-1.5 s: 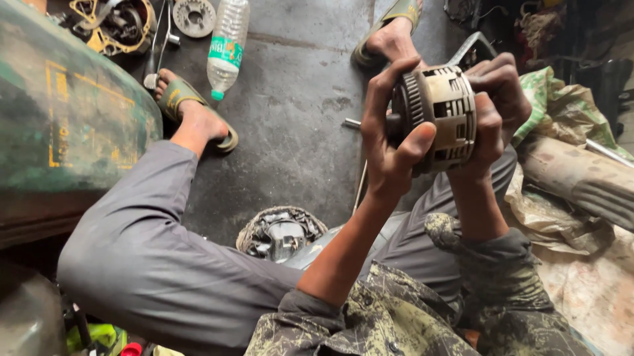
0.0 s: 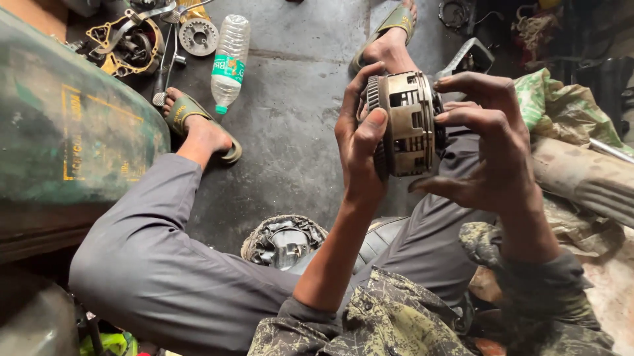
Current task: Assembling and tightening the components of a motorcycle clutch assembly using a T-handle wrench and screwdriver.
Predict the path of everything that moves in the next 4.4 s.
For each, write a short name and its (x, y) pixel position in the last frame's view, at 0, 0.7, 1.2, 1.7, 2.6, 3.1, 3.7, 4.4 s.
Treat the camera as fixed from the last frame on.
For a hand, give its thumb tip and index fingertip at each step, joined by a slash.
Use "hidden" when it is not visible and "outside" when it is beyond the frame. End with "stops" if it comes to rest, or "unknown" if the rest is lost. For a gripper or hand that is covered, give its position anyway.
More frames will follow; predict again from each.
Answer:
motorcycle clutch assembly: (404, 124) (409, 125) (411, 127) (409, 129) (426, 151) (442, 170) (434, 163) (427, 150)
left hand: (374, 116)/(381, 74) (392, 120)/(388, 68) (391, 117)/(389, 72) (381, 118)/(393, 71) (417, 187)/(406, 107) (415, 214)/(427, 118) (406, 208)/(413, 111) (416, 197)/(411, 105)
right hand: (411, 188)/(448, 107) (409, 183)/(430, 119) (412, 186)/(428, 125) (457, 187)/(460, 101) (477, 147)/(456, 110) (503, 199)/(478, 119) (480, 177)/(489, 138) (411, 216)/(465, 152)

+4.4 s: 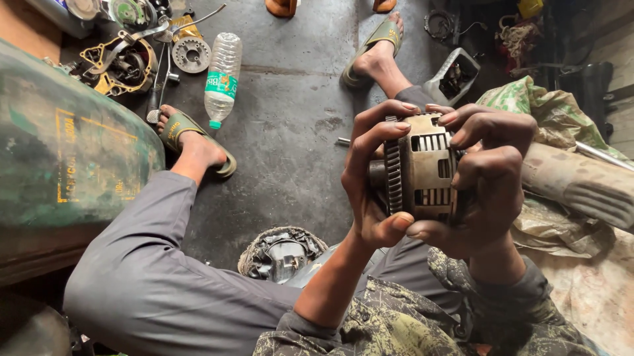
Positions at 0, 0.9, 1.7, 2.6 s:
motorcycle clutch assembly: (420, 168) (412, 171) (413, 171) (365, 137)
metal T-handle wrench: (345, 141) (345, 141) (345, 141) (495, 82)
left hand: (411, 217)/(403, 123) (389, 216)/(395, 128) (385, 212)/(402, 128) (307, 133)/(346, 94)
right hand: (407, 235)/(458, 169) (424, 255)/(446, 174) (456, 155)/(464, 151) (499, 116)/(501, 94)

